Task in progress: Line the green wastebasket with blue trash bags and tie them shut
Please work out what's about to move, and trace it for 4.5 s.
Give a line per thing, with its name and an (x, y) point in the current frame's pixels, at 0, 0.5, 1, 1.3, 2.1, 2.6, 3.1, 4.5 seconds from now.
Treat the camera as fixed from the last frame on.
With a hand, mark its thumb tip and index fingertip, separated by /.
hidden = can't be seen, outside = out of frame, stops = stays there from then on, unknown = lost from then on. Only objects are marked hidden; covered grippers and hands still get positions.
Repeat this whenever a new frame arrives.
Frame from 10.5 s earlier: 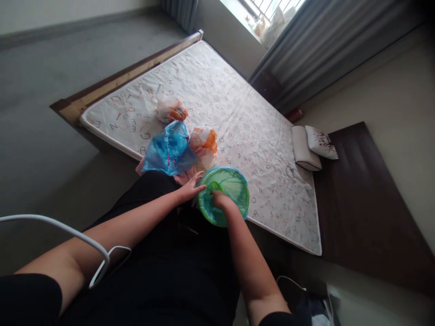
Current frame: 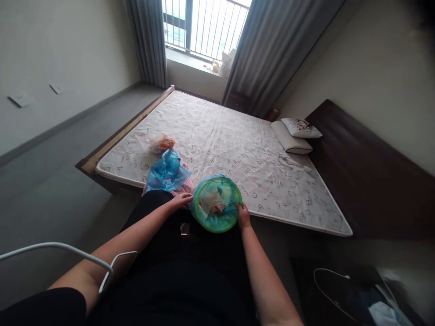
green plastic wastebasket: (216, 204) (214, 206) (210, 208) (207, 203) (194, 196) (201, 186) (203, 185) (197, 186)
blue drawstring trash bag: (215, 205) (221, 207) (218, 208) (213, 203) (195, 194) (203, 184) (205, 181) (193, 182)
white and orange plastic bag: (213, 202) (218, 206) (214, 206) (210, 202) (198, 194) (203, 186) (205, 185) (196, 186)
left hand: (195, 197)/(194, 198) (196, 200)/(193, 199) (195, 204)/(193, 202) (190, 195)/(187, 196) (204, 228)/(210, 221) (202, 222)/(207, 210) (199, 215)/(201, 206) (190, 196)/(198, 204)
right hand: (237, 202)/(235, 201) (240, 204)/(237, 202) (238, 204)/(235, 203) (235, 206)/(235, 205) (222, 204)/(216, 202) (227, 203)/(228, 203) (223, 190)/(222, 190) (203, 195)/(208, 193)

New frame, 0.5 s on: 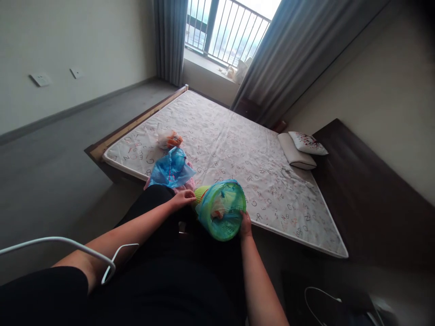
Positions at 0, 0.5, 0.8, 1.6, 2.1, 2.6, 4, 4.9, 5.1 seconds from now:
green plastic wastebasket: (220, 208) (215, 210) (213, 205) (201, 196) (209, 187) (211, 186) (209, 186) (221, 199) (221, 199)
blue drawstring trash bag: (222, 210) (218, 211) (214, 205) (198, 194) (206, 185) (209, 183) (197, 182) (208, 188) (209, 188)
white and orange plastic bag: (219, 209) (214, 208) (211, 204) (201, 194) (206, 187) (208, 186) (200, 186) hidden hidden
left hand: (197, 200)/(194, 199) (196, 204)/(194, 202) (193, 195)/(190, 194) (202, 229)/(209, 223) (201, 222)/(207, 212) (199, 216)/(201, 207) (193, 195)/(199, 204) (192, 193)/(188, 196) (193, 195)/(192, 193)
right hand: (240, 210)/(238, 208) (238, 210)/(235, 209) (235, 211)/(235, 210) (223, 207)/(217, 204) (228, 207)/(228, 207) (226, 194)/(224, 194) (207, 196)/(211, 194) (208, 199)/(215, 192) (211, 198)/(216, 192)

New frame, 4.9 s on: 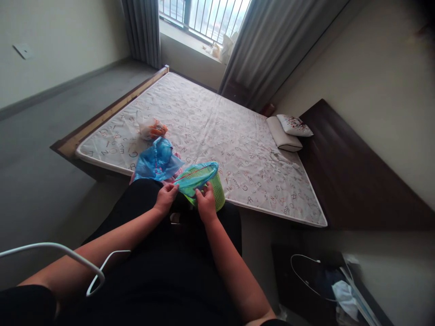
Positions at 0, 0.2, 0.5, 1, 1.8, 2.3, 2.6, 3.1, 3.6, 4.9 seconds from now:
green plastic wastebasket: (205, 188) (205, 188) (205, 188) (205, 188) (205, 188) (205, 188) (205, 188) (205, 188) (195, 191) (221, 176)
blue drawstring trash bag: (196, 177) (197, 178) (195, 179) (198, 182) (199, 184) (200, 180) (199, 179) (184, 184) hidden (236, 169)
left hand: (180, 185)/(176, 188) (181, 187)/(180, 185) (184, 189)/(182, 187) (184, 190)/(182, 188) (184, 190)/(182, 188) (195, 198)/(196, 186) (206, 198)/(208, 186) (203, 201)/(205, 192) unknown
right hand: (196, 189)/(204, 181) (199, 187)/(205, 181) (213, 186)/(214, 188) (219, 190)/(223, 189) (218, 196)/(221, 198) (232, 187)/(234, 184) (222, 188)/(223, 182) (208, 186)/(204, 183) (200, 178)/(202, 178) (233, 179)/(238, 178)

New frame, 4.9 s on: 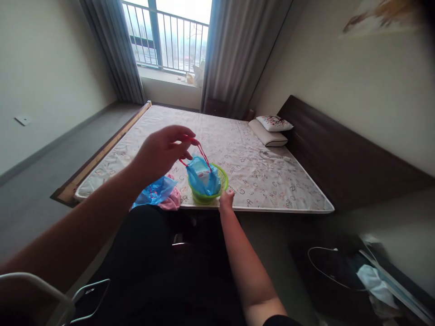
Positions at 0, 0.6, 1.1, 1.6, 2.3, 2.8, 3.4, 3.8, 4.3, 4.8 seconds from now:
blue drawstring trash bag: (203, 177) (207, 184) (206, 179) (205, 179) (203, 190) (199, 186) (203, 184) (200, 187) stops
left hand: (191, 143)/(193, 137) (205, 170)/(205, 162) (154, 158)/(156, 170) (154, 146)/(170, 156) (203, 179)/(204, 192) (213, 207)/(206, 210) (186, 173)/(186, 182) (193, 179)/(192, 195) (195, 186)/(192, 201) (192, 183)/(192, 193)
right hand: (222, 186)/(228, 184) (245, 171)/(243, 171) (263, 172)/(261, 174) (260, 172)/(258, 178) (218, 171)/(219, 176) (220, 174)/(224, 177) (204, 199)/(210, 207) (206, 181)/(205, 176) (192, 193)/(193, 184) (193, 193)/(193, 187)

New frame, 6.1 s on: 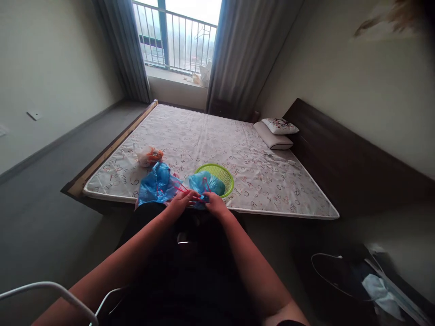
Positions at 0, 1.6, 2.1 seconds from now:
blue drawstring trash bag: (205, 187) (181, 155) (181, 155)
right hand: (205, 203)/(204, 193) (221, 228)/(219, 228) (217, 225)/(214, 224)

